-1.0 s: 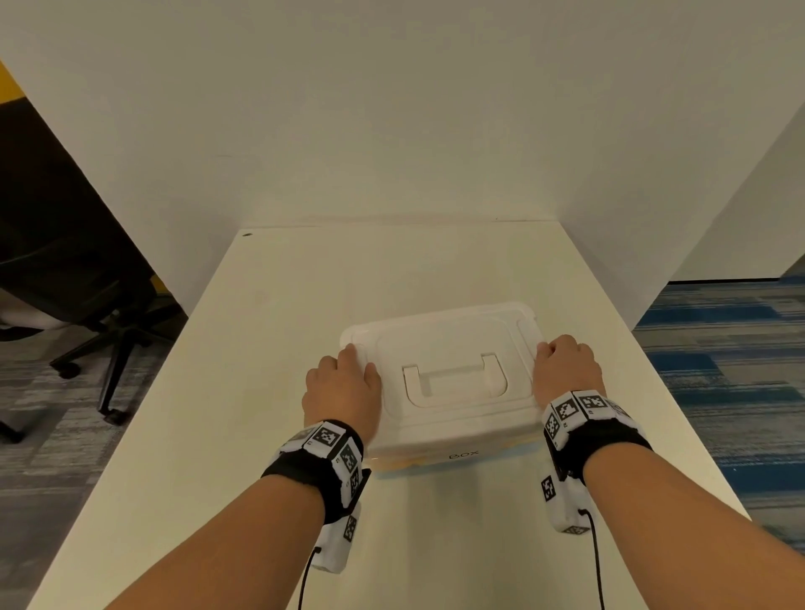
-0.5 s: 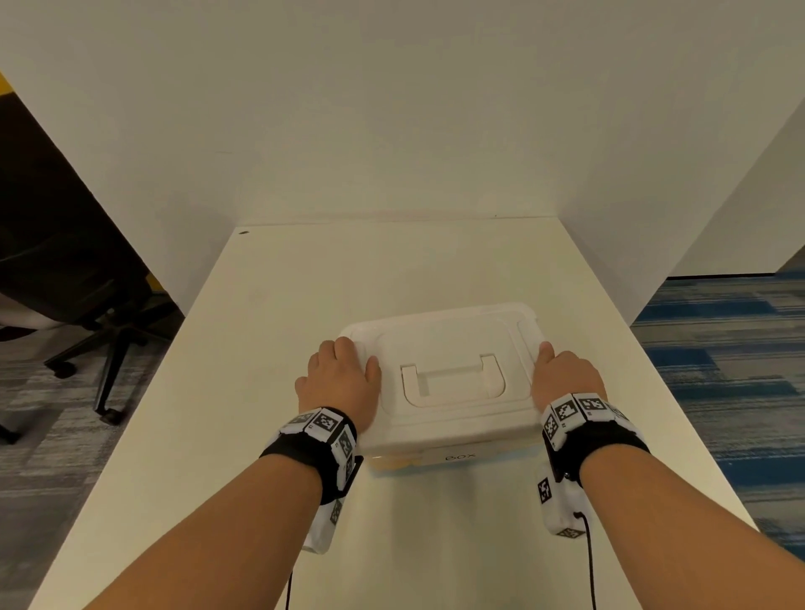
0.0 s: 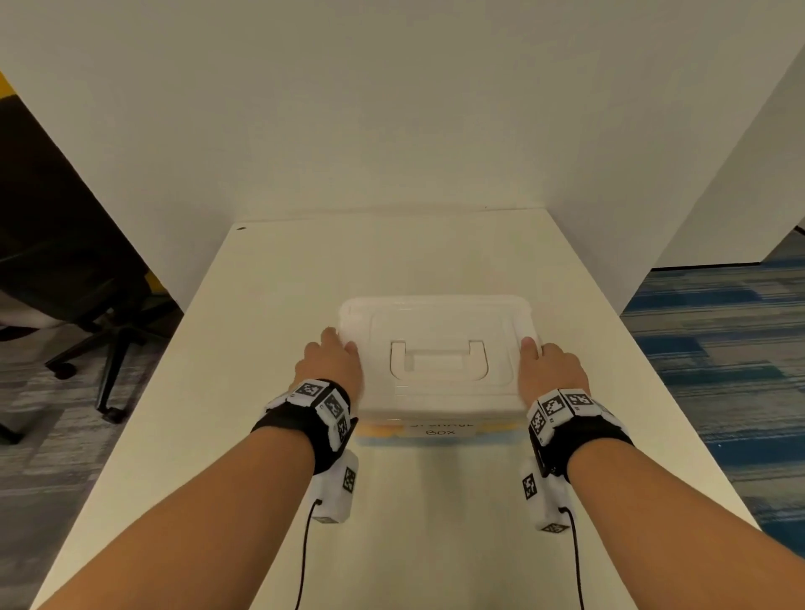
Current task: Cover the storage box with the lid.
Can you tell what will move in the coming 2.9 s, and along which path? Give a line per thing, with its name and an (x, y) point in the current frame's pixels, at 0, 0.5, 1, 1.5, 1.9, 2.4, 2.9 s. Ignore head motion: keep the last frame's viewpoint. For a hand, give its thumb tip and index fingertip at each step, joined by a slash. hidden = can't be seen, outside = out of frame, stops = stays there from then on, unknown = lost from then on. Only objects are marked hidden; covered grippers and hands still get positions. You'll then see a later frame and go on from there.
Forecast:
left hand: (347, 339)/(334, 330) (351, 353)/(336, 354) (353, 351)/(363, 319) (374, 343)/(363, 319) (373, 347)/(323, 339) (373, 347)/(349, 359) (374, 345)/(343, 341)
right hand: (531, 340)/(538, 360) (538, 345)/(550, 365) (518, 332)/(511, 307) (504, 333)/(511, 309) (503, 337)/(546, 349) (510, 333)/(522, 350) (515, 337)/(528, 351)

